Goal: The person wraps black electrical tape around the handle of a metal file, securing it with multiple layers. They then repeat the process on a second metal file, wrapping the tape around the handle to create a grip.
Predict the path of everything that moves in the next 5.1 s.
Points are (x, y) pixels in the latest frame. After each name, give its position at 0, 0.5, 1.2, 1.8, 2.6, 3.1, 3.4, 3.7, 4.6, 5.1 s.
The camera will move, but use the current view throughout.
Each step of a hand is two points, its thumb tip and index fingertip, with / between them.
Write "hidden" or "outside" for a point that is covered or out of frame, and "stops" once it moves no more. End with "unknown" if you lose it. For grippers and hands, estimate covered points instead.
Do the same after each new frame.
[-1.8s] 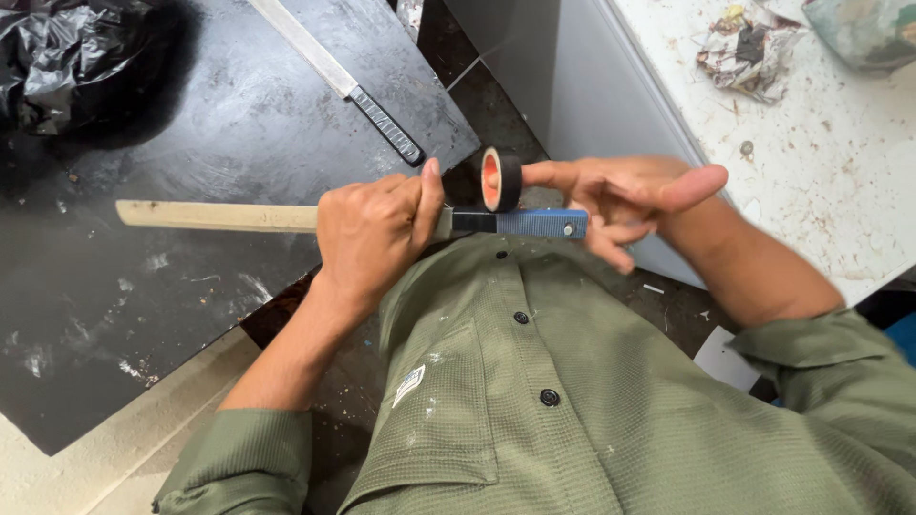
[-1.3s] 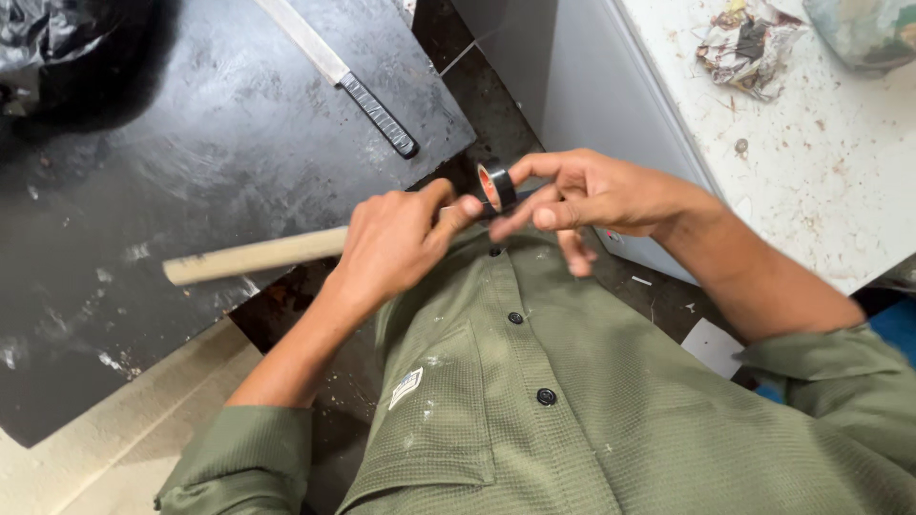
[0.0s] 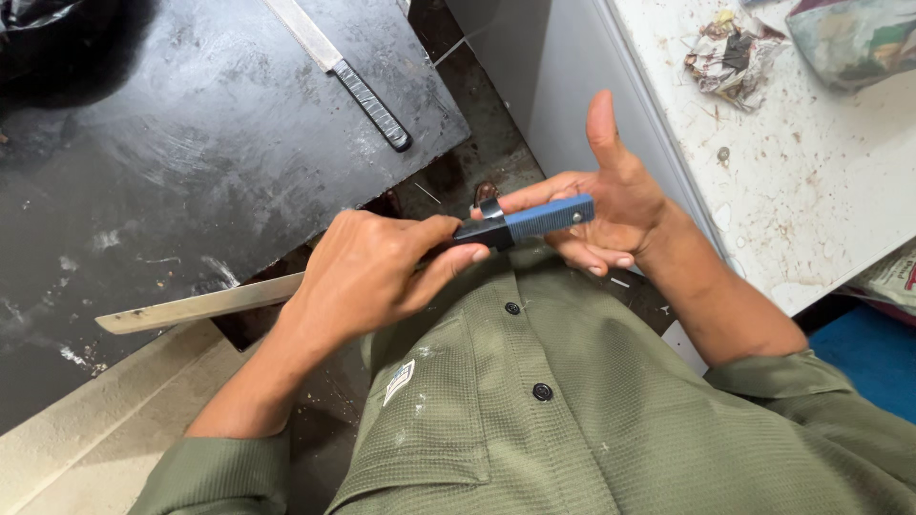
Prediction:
long metal blade with blue handle: (365, 266) (323, 273) (345, 263) (354, 242) (411, 239) (365, 259) (342, 241) (353, 245) (392, 211) (392, 221)
roll of black electrical tape: (491, 215) (503, 194) (508, 211) (540, 223) (536, 201) (522, 189) (496, 163) (511, 187) (486, 190) (490, 155)
left hand: (477, 260)/(451, 241) (471, 265)/(429, 256) (473, 217)/(434, 214) (481, 206)/(422, 223) (477, 200)/(459, 233) (486, 237)/(452, 259) (473, 213)/(424, 219) (459, 188)/(419, 210) (469, 177)/(457, 156) (489, 208)/(454, 209)
right hand: (616, 101)/(492, 213) (724, 164)/(516, 194) (634, 308)/(523, 218) (538, 246)/(544, 231) (535, 220)/(528, 229) (591, 162)/(520, 186) (589, 186)/(510, 167) (585, 237)/(525, 192) (519, 227)/(482, 208) (639, 129)/(485, 165)

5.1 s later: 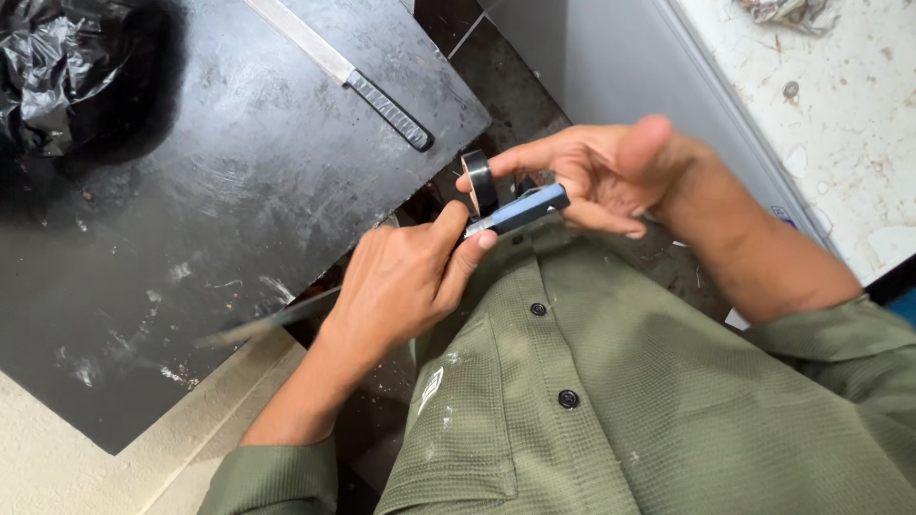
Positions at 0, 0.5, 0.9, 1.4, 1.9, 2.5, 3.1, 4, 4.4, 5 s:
long metal blade with blue handle: (386, 269) (389, 268) (382, 284) (324, 302) (376, 294) (353, 289) (356, 286) (354, 293) (362, 281) (371, 279)
roll of black electrical tape: (478, 183) (509, 231) (507, 218) (507, 205) (515, 205) (515, 205) (517, 181) (520, 178) (546, 219) (545, 167)
left hand: (488, 238)/(452, 241) (474, 223)/(442, 223) (494, 267)/(460, 258) (489, 237)/(444, 237) (491, 262)/(454, 261) (461, 214)/(422, 225) (493, 258)/(441, 260) (483, 253)/(440, 264) (470, 225)/(432, 240) (489, 247)/(439, 256)
right hand: (644, 139)/(481, 184) (655, 304)/(514, 254) (637, 238)/(497, 218) (697, 270)/(524, 217) (622, 282)/(514, 206) (671, 277)/(536, 215) (702, 203)/(532, 187) (651, 227)/(542, 180) (671, 306)/(558, 228) (810, 207)/(569, 178)

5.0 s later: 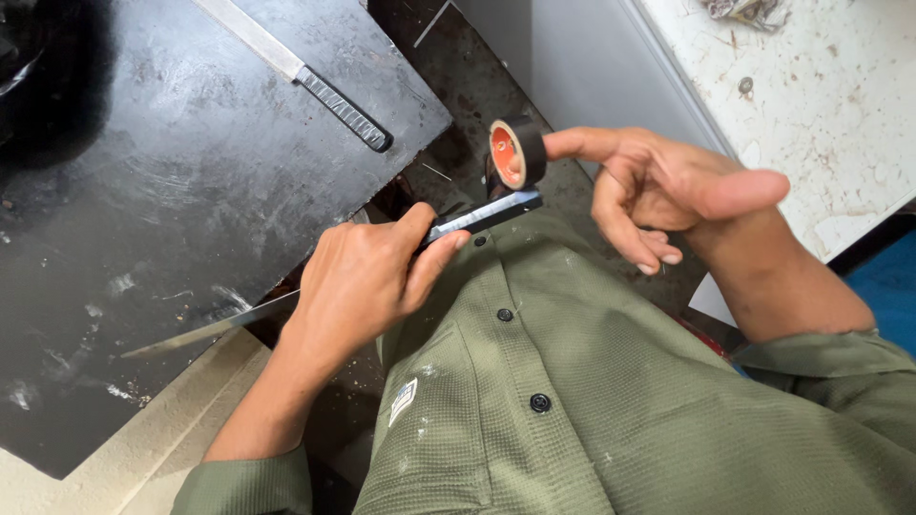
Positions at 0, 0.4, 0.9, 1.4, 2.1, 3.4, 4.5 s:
long metal blade with blue handle: (341, 276) (319, 284) (367, 282) (373, 287) (364, 280) (372, 301) (304, 314)
roll of black electrical tape: (517, 153) (510, 172) (536, 219) (519, 162) (507, 172) (514, 237) (473, 188)
left hand: (463, 238)/(411, 249) (453, 225)/(400, 236) (451, 235)/(431, 240) (453, 250)/(426, 264) (446, 219)/(410, 240) (450, 273)/(422, 295) (442, 233)/(394, 252)
right hand: (781, 184)/(542, 164) (755, 214)/(537, 181) (601, 270)/(533, 213) (685, 211)/(518, 159) (649, 313)/(516, 191) (615, 224)/(517, 229) (624, 216)/(495, 200)

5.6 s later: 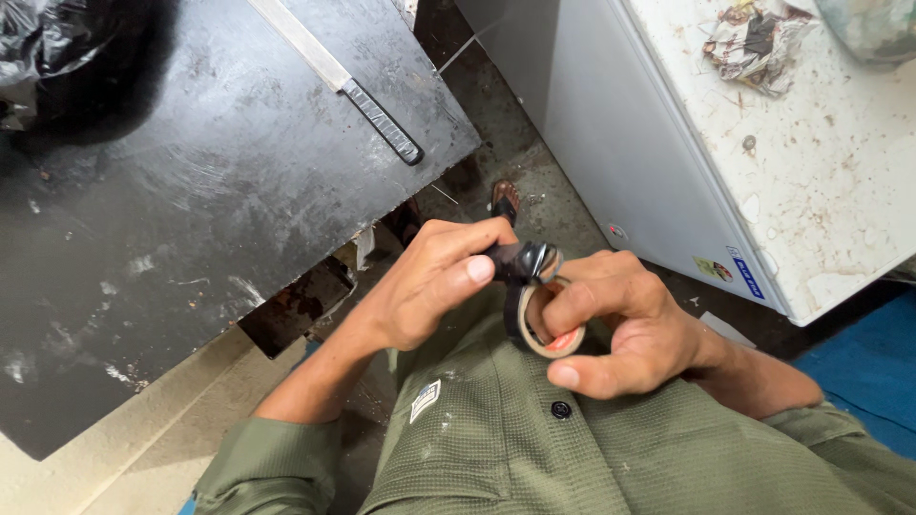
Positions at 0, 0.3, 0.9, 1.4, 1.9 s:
long metal blade with blue handle: (429, 267) (438, 263) (427, 254) (427, 263) (450, 265)
roll of black electrical tape: (545, 316) (566, 272) (589, 230) (568, 200) (526, 207)
left hand: (489, 263)/(495, 272) (491, 263)/(483, 278) (512, 250)/(484, 265) (525, 243)/(498, 265) (460, 287)/(438, 294)
right hand: (557, 370)/(567, 343) (570, 300)/(579, 307) (612, 228)/(643, 200) (562, 178)/(569, 157) (503, 178)/(493, 135)

